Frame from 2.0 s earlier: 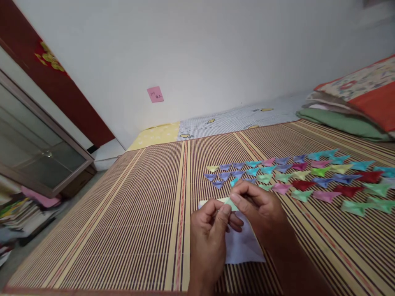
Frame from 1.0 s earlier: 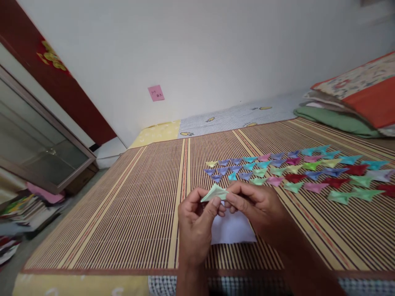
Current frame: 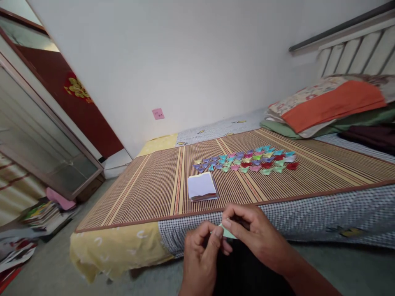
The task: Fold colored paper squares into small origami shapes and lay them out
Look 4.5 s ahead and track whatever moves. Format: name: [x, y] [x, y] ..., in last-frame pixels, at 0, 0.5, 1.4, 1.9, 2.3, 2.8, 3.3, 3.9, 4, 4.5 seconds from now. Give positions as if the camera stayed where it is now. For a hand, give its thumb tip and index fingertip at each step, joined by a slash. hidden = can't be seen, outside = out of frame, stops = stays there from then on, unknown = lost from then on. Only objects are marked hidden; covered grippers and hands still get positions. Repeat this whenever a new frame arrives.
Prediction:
light green folded origami paper: [226, 231] [223, 239] [222, 260] [227, 231] [218, 228] [214, 231] [221, 227] [217, 230] [218, 228] [219, 228]
left hand: [221, 223]/[227, 245] [215, 237]/[222, 263] [224, 258]/[219, 273] [229, 234]/[224, 234] [218, 228]/[215, 212] [208, 233]/[212, 208] [220, 235]/[221, 216] [219, 226]/[227, 243] [221, 227]/[229, 238] [229, 230]/[231, 238]
right hand: [221, 218]/[229, 232] [220, 250]/[229, 264] [216, 246]/[226, 255] [224, 215]/[227, 228] [218, 213]/[219, 221] [215, 228]/[216, 223] [220, 223]/[224, 219] [219, 224]/[214, 228] [217, 225]/[214, 229] [217, 216]/[219, 223]

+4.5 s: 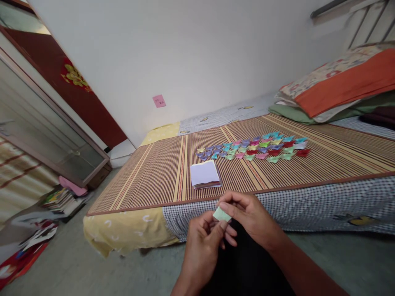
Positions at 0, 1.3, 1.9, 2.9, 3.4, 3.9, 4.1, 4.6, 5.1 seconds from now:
left hand: [231, 217]/[233, 224] [221, 206]/[223, 213] [218, 206]/[217, 216] [222, 208]/[215, 216] [221, 205]/[218, 214] [220, 209]/[219, 218] [219, 208]/[219, 217] [220, 215]/[217, 216] [218, 211]/[213, 214]
right hand: [219, 203]/[221, 210] [224, 204]/[227, 212] [228, 211]/[222, 213] [224, 222]/[218, 225] [223, 214]/[223, 223] [221, 213]/[226, 223] [221, 212]/[225, 224] [220, 210]/[224, 222] [221, 213]/[221, 211]

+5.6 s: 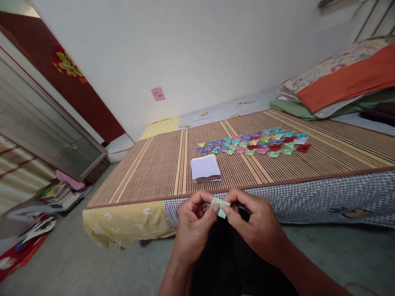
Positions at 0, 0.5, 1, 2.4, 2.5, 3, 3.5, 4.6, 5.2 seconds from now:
light green folded origami paper: [220, 206] [219, 202] [219, 201] [217, 198] [216, 198] [217, 200] [216, 198] [218, 193] [214, 196]
left hand: [223, 202]/[219, 206] [223, 202]/[218, 207] [222, 202]/[218, 209] [216, 197]/[218, 197] [217, 199]/[219, 199] [219, 204]/[217, 196] [215, 201]/[216, 196] [217, 196]/[219, 194] [216, 194]/[219, 200]
right hand: [224, 204]/[226, 214] [225, 201]/[227, 213] [222, 201]/[227, 212] [229, 200]/[222, 195] [227, 202]/[221, 199] [224, 203]/[219, 205] [222, 201]/[221, 207] [225, 193]/[229, 199] [217, 193]/[223, 196]

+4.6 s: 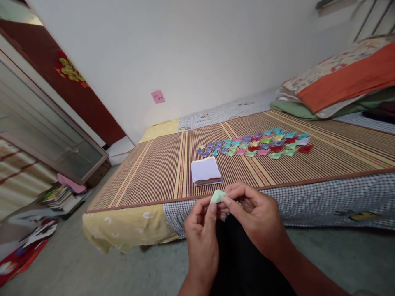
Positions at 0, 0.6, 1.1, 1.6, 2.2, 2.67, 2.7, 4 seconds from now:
light green folded origami paper: [218, 197] [214, 200] [215, 201] [215, 202] [214, 202] [222, 207] [222, 207] [231, 216]
left hand: [217, 201]/[220, 198] [216, 199]/[219, 205] [218, 199]/[220, 210] [219, 202]/[220, 213] [216, 199]/[212, 212] [223, 202]/[221, 216] [224, 203]/[222, 217] [233, 216]/[228, 215]
right hand: [225, 197]/[229, 203] [217, 198]/[223, 200] [219, 201]/[224, 213] [219, 201]/[226, 215] [225, 197]/[230, 211] [223, 206]/[232, 221] [223, 207]/[232, 222] [242, 217]/[247, 234]

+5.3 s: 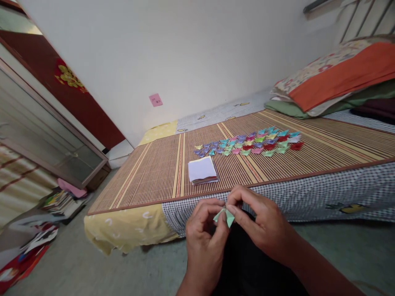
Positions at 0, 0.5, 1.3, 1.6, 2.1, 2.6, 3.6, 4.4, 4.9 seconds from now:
light green folded origami paper: [225, 216] [220, 213] [219, 210] [223, 212] [231, 227] [219, 214] [224, 218] stops
left hand: [224, 211]/[229, 216] [221, 209]/[220, 212] unknown
right hand: [230, 205]/[232, 213] [234, 204]/[234, 212] [230, 204]/[228, 211] [233, 204]/[230, 208] [234, 212]/[230, 220] [229, 214]/[228, 214] [229, 213]/[234, 222] [228, 213]/[233, 223] [225, 213]/[226, 223]

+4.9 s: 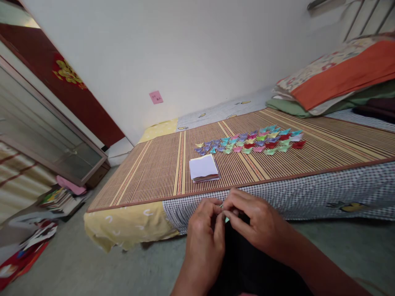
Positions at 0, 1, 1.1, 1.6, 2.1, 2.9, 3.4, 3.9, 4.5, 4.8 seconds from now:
light green folded origami paper: [226, 217] [219, 205] [218, 204] [219, 207] [223, 209] [224, 217] [228, 212] [230, 222] [228, 207] [220, 176]
left hand: [221, 212]/[229, 220] [213, 208]/[222, 214] [214, 209]/[223, 214] [212, 208]/[220, 214] [216, 209]/[225, 213] [220, 215]/[231, 215] [221, 212]/[221, 196] [227, 220]/[232, 221] [221, 197]/[222, 200] [217, 173]/[218, 171]
right hand: [229, 210]/[230, 220] [232, 203]/[230, 214] [229, 205]/[226, 216] [230, 206]/[232, 219] [229, 206]/[229, 216] [230, 212]/[227, 220] [236, 205]/[236, 220] [240, 217]/[235, 228] [234, 199]/[230, 209] [224, 171]/[224, 177]

